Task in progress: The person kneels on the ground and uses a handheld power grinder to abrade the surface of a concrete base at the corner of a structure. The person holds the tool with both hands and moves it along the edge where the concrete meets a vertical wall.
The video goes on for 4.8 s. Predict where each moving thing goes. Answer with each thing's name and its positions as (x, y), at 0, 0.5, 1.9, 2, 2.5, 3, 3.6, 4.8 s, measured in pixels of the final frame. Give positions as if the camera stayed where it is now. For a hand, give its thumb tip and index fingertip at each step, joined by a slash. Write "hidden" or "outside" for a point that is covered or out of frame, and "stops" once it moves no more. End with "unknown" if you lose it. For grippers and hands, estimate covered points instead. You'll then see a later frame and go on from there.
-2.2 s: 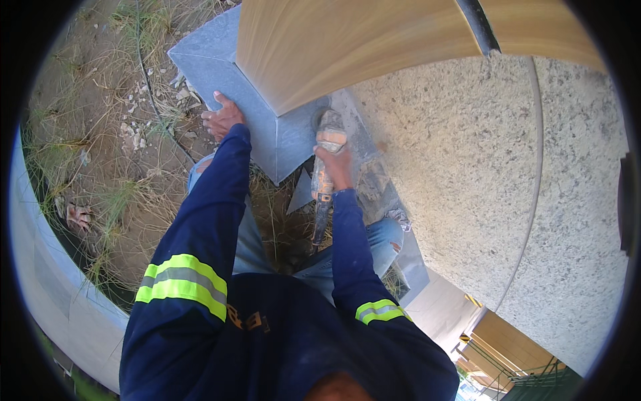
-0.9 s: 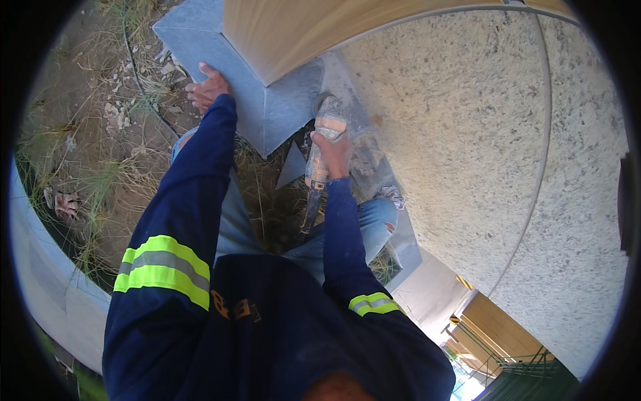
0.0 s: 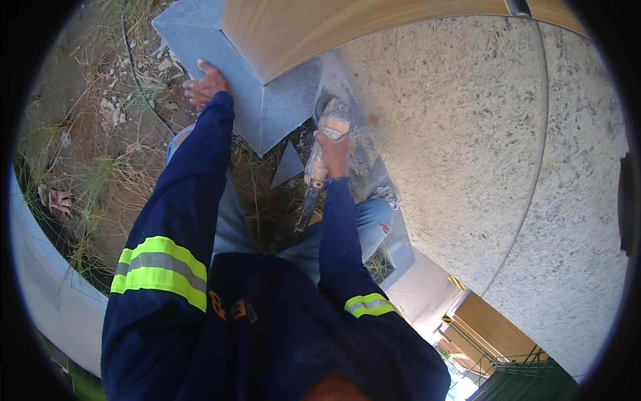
dusty orange angle grinder: (322, 148) (319, 138) (293, 155) (297, 156) (300, 145) (286, 151) (293, 151) (295, 145)
right hand: (318, 132)/(335, 126) (309, 121)/(328, 115) (278, 145)/(300, 131) (282, 147)/(304, 132) (286, 135)/(305, 122) (271, 146)/(292, 129) (281, 144)/(303, 131) (285, 145)/(302, 127)

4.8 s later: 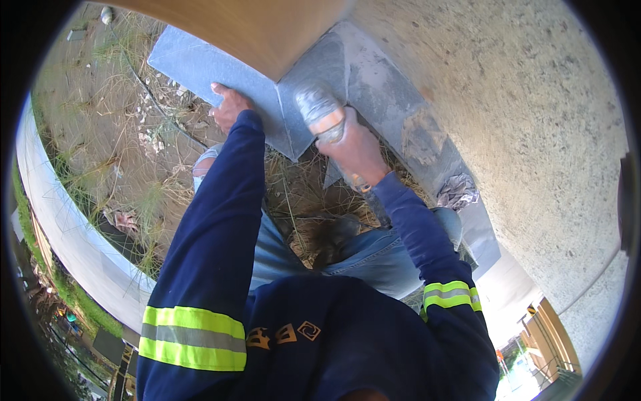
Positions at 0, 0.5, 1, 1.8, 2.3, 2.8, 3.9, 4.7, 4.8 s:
dusty orange angle grinder: (338, 141) (350, 126) (362, 119) (353, 118) (343, 120) (374, 99) (368, 92) (368, 88) (371, 86)
right hand: (324, 143)/(343, 119) (331, 128)/(353, 106) (341, 116)/(360, 93) (332, 117)/(352, 92) (324, 122)/(344, 98) (350, 91)/(369, 75) (347, 85)/(361, 68) (348, 80)/(362, 65) (350, 78)/(364, 64)

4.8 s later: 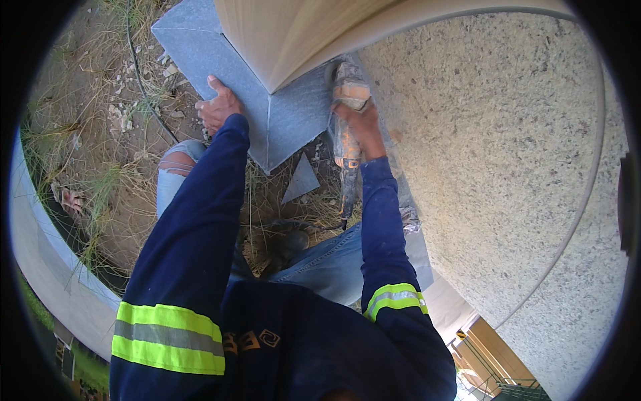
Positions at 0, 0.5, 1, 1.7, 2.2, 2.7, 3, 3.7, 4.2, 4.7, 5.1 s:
dusty orange angle grinder: (349, 117) (351, 118) (334, 130) (349, 123) (349, 122) (342, 124) (350, 121) (341, 138) (351, 132) (350, 131) (328, 134)
right hand: (333, 107)/(346, 96) (335, 107)/(348, 96) (319, 122)/(337, 108) (333, 111)/(347, 100) (334, 111)/(348, 99) (327, 113)/(342, 99) (335, 110)/(350, 98) (328, 130)/(342, 116) (339, 120)/(353, 109) (337, 119)/(354, 108) (312, 129)/(331, 111)

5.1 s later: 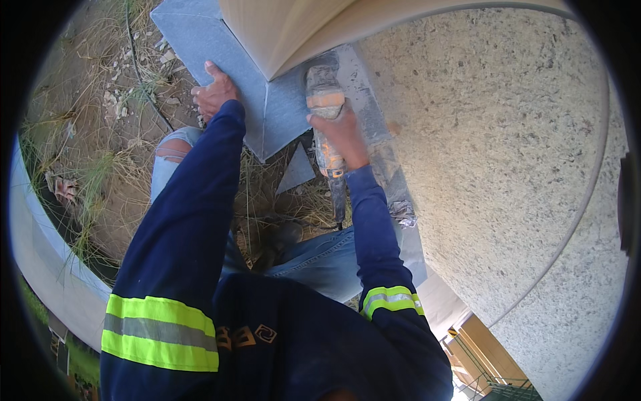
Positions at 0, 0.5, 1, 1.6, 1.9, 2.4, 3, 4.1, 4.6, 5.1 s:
dusty orange angle grinder: (327, 124) (353, 117) (326, 128) (318, 131) (350, 120) (319, 132) (328, 129) (320, 141) (336, 136) (346, 134)
right hand: (311, 118)/(331, 101) (338, 105)/(352, 95) (309, 121)/(328, 103) (302, 125)/(322, 106) (335, 109)/(351, 97) (304, 128)/(324, 108) (311, 126)/(330, 108) (302, 137)/(323, 117) (320, 130)/(338, 113) (330, 128)/(349, 111)

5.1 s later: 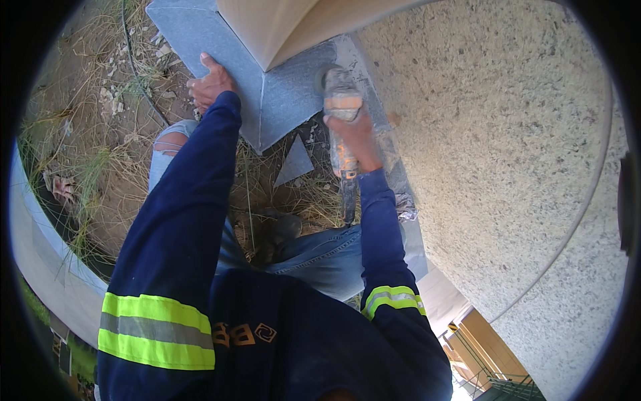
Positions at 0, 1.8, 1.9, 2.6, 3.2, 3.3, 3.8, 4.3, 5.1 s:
dusty orange angle grinder: (344, 125) (318, 128) (319, 128) (316, 128) (315, 123) (319, 120) (312, 128) (311, 132) (324, 122)
right hand: (327, 118)/(347, 102) (297, 126)/(317, 102) (298, 125)/(319, 102) (299, 123)/(318, 101) (298, 121)/(319, 98) (300, 117)/(321, 95) (293, 126)/(313, 103) (293, 130)/(316, 105) (303, 117)/(322, 98)

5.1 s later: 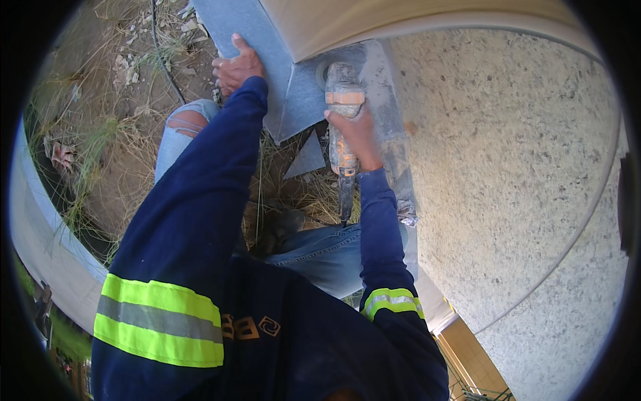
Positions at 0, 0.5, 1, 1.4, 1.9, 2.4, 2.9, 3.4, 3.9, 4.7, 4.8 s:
dusty orange angle grinder: (345, 121) (347, 117) (351, 116) (347, 116) (355, 113) (360, 112) (360, 111) (363, 107) (347, 114) (361, 107) (364, 106)
right hand: (326, 114)/(345, 97) (330, 108)/(348, 93) (334, 107)/(351, 94) (331, 106)/(350, 92) (340, 102)/(357, 90) (346, 100)/(361, 89) (347, 98)/(362, 86) (351, 95)/(363, 84) (334, 106)/(351, 92) (348, 95)/(363, 85) (351, 94)/(366, 85)

